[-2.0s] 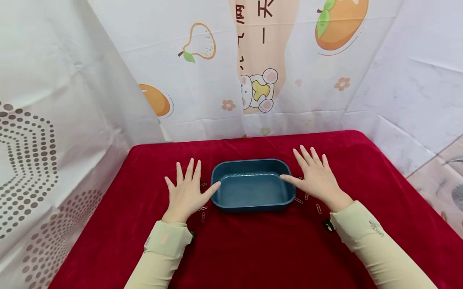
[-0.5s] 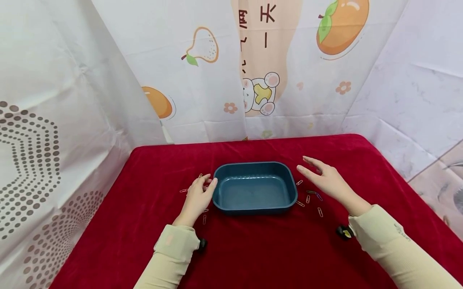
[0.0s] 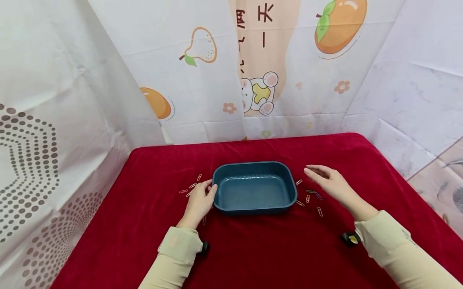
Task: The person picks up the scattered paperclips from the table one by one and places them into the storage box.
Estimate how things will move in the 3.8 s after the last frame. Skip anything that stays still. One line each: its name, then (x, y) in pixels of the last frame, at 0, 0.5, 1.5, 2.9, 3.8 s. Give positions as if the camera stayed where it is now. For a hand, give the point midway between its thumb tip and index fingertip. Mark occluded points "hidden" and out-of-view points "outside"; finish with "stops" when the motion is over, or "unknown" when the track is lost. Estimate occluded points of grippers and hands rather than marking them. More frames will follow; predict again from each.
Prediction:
right hand: (307, 170) (312, 187) (320, 211) (322, 215) (322, 216)

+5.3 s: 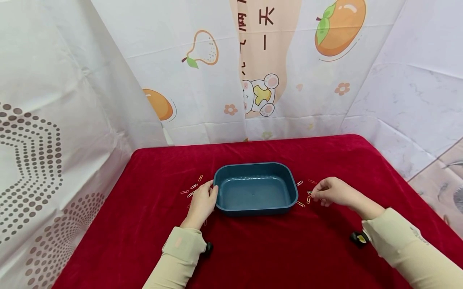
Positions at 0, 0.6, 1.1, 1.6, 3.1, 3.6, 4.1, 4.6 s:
yellow paperclip: (310, 193) (296, 180) (284, 176) (273, 172) (250, 168) (247, 169) (247, 172) (246, 174)
right hand: (314, 199) (297, 184) (285, 179) (273, 176) (250, 169) (247, 170) (247, 173) (246, 175)

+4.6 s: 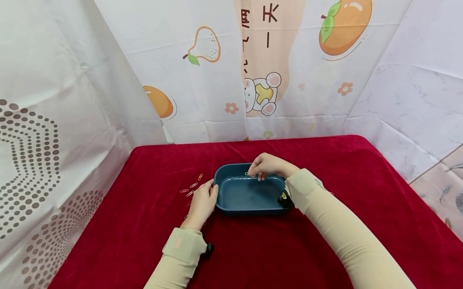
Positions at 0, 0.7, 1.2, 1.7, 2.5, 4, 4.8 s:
yellow paperclip: (247, 174) (247, 178) (251, 190) stops
right hand: (247, 175) (247, 178) (247, 180) (247, 171) (258, 164) (289, 170) (300, 182)

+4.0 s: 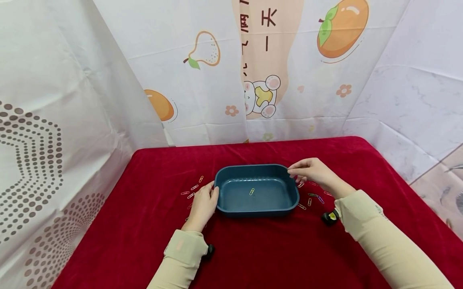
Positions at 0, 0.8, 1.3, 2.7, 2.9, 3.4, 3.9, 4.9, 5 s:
yellow paperclip: (302, 206) (302, 206) (302, 206) (301, 205) (301, 205) (300, 205) (301, 200) (302, 182) (301, 180)
right hand: (288, 172) (300, 183) (302, 198) (302, 210) (302, 210) (302, 209) (303, 205) (304, 185) (303, 184)

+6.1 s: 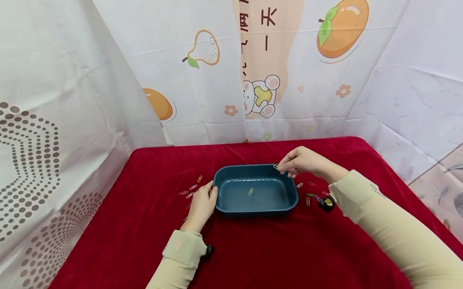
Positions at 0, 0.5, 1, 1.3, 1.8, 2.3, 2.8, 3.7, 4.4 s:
yellow paperclip: (276, 167) (264, 165) (253, 167) (249, 167) (245, 174) (241, 181) (240, 182) (238, 194) (238, 194)
right hand: (278, 169) (265, 167) (254, 166) (250, 168) (245, 176) (242, 183) (241, 185) (243, 172) (253, 162)

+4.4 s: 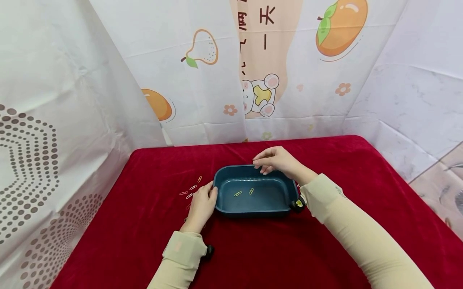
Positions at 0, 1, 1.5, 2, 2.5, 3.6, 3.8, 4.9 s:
right hand: (253, 162) (272, 173) (284, 182) (300, 185) (307, 195) (309, 204) stops

